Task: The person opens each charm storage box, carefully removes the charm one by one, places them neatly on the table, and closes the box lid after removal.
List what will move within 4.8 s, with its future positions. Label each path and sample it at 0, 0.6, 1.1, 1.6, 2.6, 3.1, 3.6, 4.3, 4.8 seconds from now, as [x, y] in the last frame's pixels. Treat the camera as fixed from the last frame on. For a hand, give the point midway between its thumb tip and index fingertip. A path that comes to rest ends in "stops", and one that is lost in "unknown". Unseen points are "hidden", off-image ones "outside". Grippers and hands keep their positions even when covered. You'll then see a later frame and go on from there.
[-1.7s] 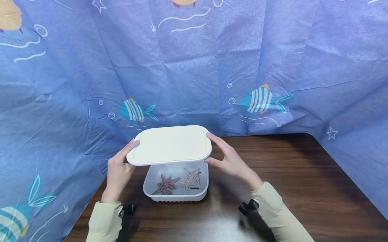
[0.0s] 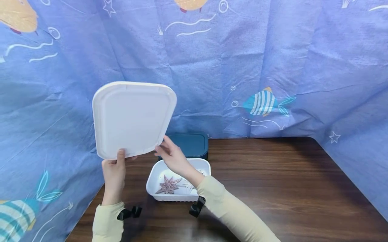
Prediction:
white box lid: [133, 118] [124, 127] [126, 143] [126, 155] [131, 169] [135, 168] stops
left hand: [124, 148] [105, 144] [104, 150] [104, 160] [109, 172] [115, 176] stops
right hand: [154, 141] [147, 148] [148, 160] [138, 177] [135, 195] [138, 194] [137, 195] [137, 196] [137, 199]

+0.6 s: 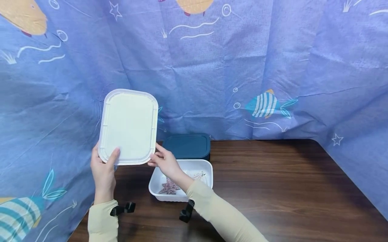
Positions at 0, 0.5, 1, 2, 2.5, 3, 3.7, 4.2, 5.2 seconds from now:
white box lid: [129, 127] [130, 143] [130, 154] [134, 169] [138, 168] stops
left hand: [109, 144] [108, 149] [108, 159] [113, 171] [118, 176] [119, 178] [120, 179] [119, 178] [122, 165]
right hand: [150, 148] [150, 160] [141, 176] [138, 194] [141, 193] [140, 194] [140, 195] [140, 199] [150, 172]

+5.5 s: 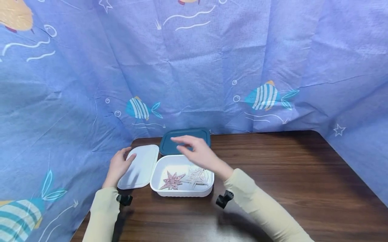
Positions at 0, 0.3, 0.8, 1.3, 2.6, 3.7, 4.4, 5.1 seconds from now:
left hand: [131, 152] [145, 146] [157, 150] [161, 152] stops
right hand: [173, 145] [198, 137] [210, 144] [209, 150] [206, 149] stops

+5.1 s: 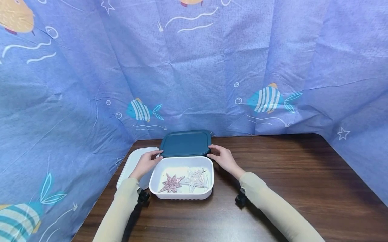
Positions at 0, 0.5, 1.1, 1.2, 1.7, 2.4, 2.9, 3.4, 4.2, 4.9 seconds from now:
dark teal box lid: [186, 143] [186, 143] [186, 143] [186, 140] [184, 134] [185, 117] [193, 112] [197, 115] [203, 118] [214, 123]
left hand: [162, 154] [162, 151] [163, 150] [163, 149] [161, 143] [157, 130] [161, 126] [166, 126] [169, 130] [176, 139]
right hand: [208, 151] [207, 148] [206, 147] [206, 146] [207, 140] [214, 127] [229, 120] [236, 119] [242, 113] [255, 106]

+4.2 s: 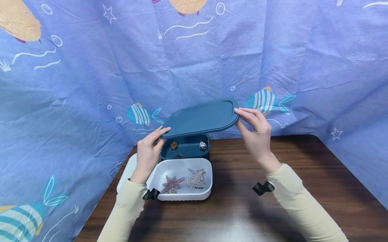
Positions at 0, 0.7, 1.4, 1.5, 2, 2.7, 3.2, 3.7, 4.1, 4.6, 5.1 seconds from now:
dark teal box lid: [200, 119] [211, 124] [224, 122] [226, 120] [231, 118] [233, 126] [236, 133] [239, 137] [241, 143] [241, 149] [241, 155]
left hand: [168, 131] [175, 139] [193, 148] [196, 149] [210, 153] [216, 155] [215, 155] [217, 162] [222, 168] [224, 172] [226, 177]
right hand: [236, 114] [249, 107] [247, 113] [249, 112] [257, 109] [260, 111] [260, 113] [263, 118] [263, 125] [262, 133] [261, 138]

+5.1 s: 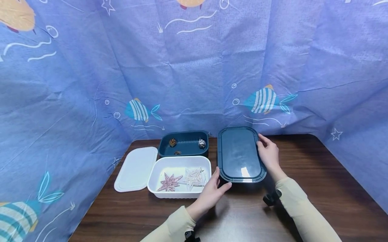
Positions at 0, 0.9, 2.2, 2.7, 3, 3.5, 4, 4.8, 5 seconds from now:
dark teal box lid: [241, 154] [238, 162] [235, 162] [233, 161] stops
left hand: [225, 176] [228, 184] [224, 183] [223, 184] [223, 185] [224, 186] [224, 186] [229, 186] [228, 181]
right hand: [261, 137] [255, 145] [252, 149] [250, 149] [249, 149] [249, 150] [248, 151] [247, 149] [248, 148]

